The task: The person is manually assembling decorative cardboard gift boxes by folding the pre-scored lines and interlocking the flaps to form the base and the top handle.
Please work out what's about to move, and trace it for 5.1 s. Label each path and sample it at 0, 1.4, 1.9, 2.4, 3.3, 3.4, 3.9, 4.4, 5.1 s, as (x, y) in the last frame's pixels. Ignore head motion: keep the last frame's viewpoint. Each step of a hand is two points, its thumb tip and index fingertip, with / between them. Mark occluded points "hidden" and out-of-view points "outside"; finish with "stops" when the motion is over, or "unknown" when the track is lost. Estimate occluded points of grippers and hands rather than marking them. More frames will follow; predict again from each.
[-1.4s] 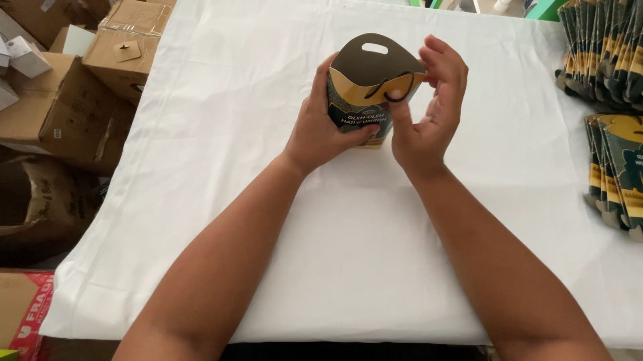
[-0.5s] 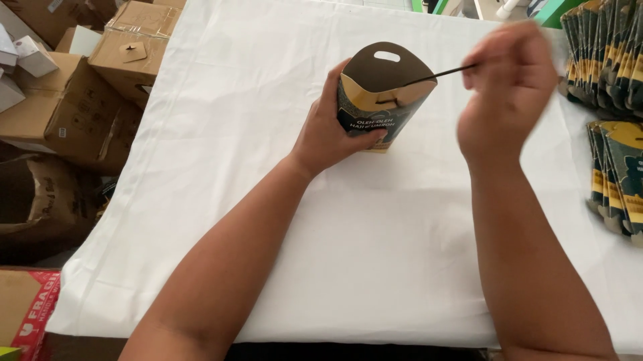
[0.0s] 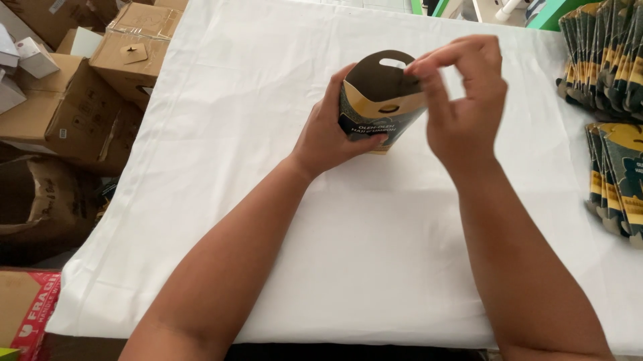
left hand: (385, 135)/(360, 67) (354, 96)/(347, 88) (352, 89)/(330, 68) (370, 112)/(371, 77) (354, 89)/(362, 85) (351, 93)/(360, 88) (359, 93)/(357, 77) (355, 88)/(358, 92) (371, 97)/(360, 103)
right hand: (423, 59)/(414, 73) (412, 99)/(417, 83) (400, 107)/(423, 87) (392, 112)/(405, 86) (408, 98)/(419, 90) (410, 100)/(421, 100) (397, 90)/(395, 87) (421, 88)/(392, 83) (383, 96)/(390, 96)

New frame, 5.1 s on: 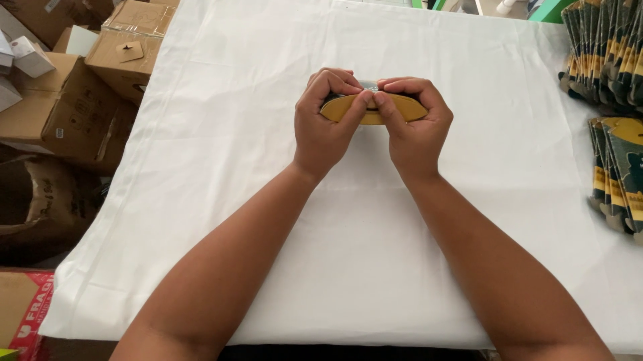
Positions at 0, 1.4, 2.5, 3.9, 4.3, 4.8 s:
green and gold cardboard gift box: (372, 103) (383, 122) (396, 81) (381, 104) (288, 62) outside
left hand: (366, 92)/(355, 99) (366, 122)/(359, 82) (400, 146)/(375, 60) (352, 98)/(342, 83) (256, 57)/(269, 65) outside
right hand: (379, 91)/(386, 92) (464, 53)/(497, 21) (427, 84)/(410, 81) (421, 88)/(396, 82) (433, 92)/(396, 103) (407, 114)/(398, 111)

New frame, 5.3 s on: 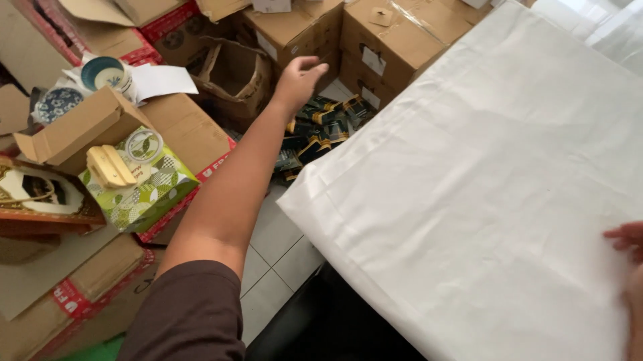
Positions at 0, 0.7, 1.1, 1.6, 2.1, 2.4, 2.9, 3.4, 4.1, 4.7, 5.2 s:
left hand: (325, 65)/(318, 60) (632, 218)/(638, 196) (621, 208)/(623, 191) outside/(631, 173) (637, 127)/outside (631, 157)/(632, 153) (606, 110)/(593, 88) outside outside outside outside
right hand: (642, 239)/(622, 230) outside outside outside outside outside outside outside outside outside outside

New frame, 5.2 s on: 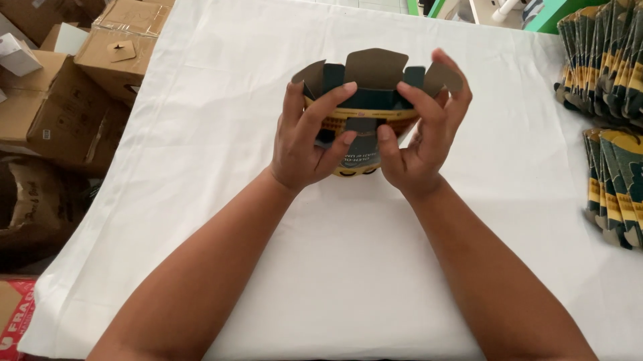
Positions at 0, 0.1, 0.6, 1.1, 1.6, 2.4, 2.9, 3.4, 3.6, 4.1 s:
green and gold cardboard gift box: (366, 118) (364, 118) (363, 119) (364, 114) (365, 111) (361, 110) (364, 110) (364, 105) (360, 107) (365, 109)
left hand: (350, 128)/(347, 89) (349, 126)/(344, 93) (344, 114)/(351, 98) (338, 111)/(344, 86) (373, 143)/(375, 114) (345, 136)/(355, 112) (348, 142)/(355, 117) (353, 121)/(333, 88) (350, 152)/(344, 93) (369, 149)/(380, 127)
right hand: (391, 122)/(402, 89) (387, 122)/(401, 91) (391, 115)/(380, 100) (416, 118)/(398, 93) (386, 136)/(416, 85) (373, 122)/(361, 114) (379, 129)/(382, 122) (409, 94)/(399, 85) (390, 100)/(379, 97) (383, 132)/(385, 131)

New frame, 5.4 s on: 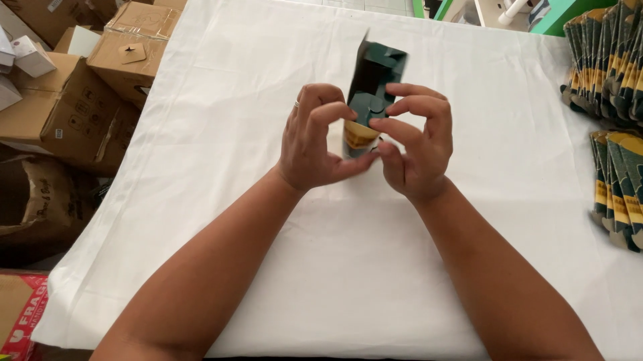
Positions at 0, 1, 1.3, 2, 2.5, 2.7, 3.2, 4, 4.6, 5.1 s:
green and gold cardboard gift box: (372, 102) (380, 101) (380, 101) (365, 109) (355, 101) (356, 105) (362, 108) (373, 97) (373, 107) (363, 112)
left hand: (377, 147)/(352, 116) (362, 118)/(354, 102) (360, 117)/(355, 103) (354, 118)/(358, 97) (335, 105)/(344, 75) (358, 119)/(359, 89) (373, 124)/(376, 112) (360, 129)/(351, 71) (337, 99)/(321, 64) (358, 164)/(352, 104)
right hand: (381, 150)/(372, 124) (379, 99)/(381, 106) (381, 102)/(382, 112) (373, 116)/(355, 114) (373, 105)/(372, 88) (382, 100)/(389, 96) (380, 102)/(385, 101) (393, 114)/(400, 88) (375, 124)/(430, 65) (387, 133)/(394, 49)

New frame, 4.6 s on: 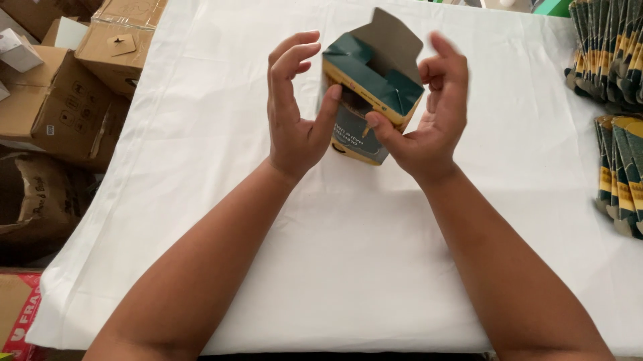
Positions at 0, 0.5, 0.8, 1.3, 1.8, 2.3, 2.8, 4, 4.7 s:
green and gold cardboard gift box: (370, 95) (359, 101) (356, 105) (364, 104) (366, 100) (366, 104) (350, 82) (360, 85) (410, 59)
left hand: (332, 87)/(314, 50) (355, 156)/(347, 92) (365, 164)/(344, 92) (369, 147)/(350, 111) (364, 140)/(342, 106) (374, 143)/(352, 114) (379, 120)/(332, 78) (351, 96)/(332, 67) (376, 117)/(335, 51)
right hand: (373, 113)/(430, 48) (385, 122)/(392, 32) (380, 121)/(376, 50) (394, 86)/(387, 58) (385, 96)/(391, 73) (388, 80)/(390, 80) (346, 118)/(387, 52) (372, 104)/(403, 59) (431, 71)/(446, 47)

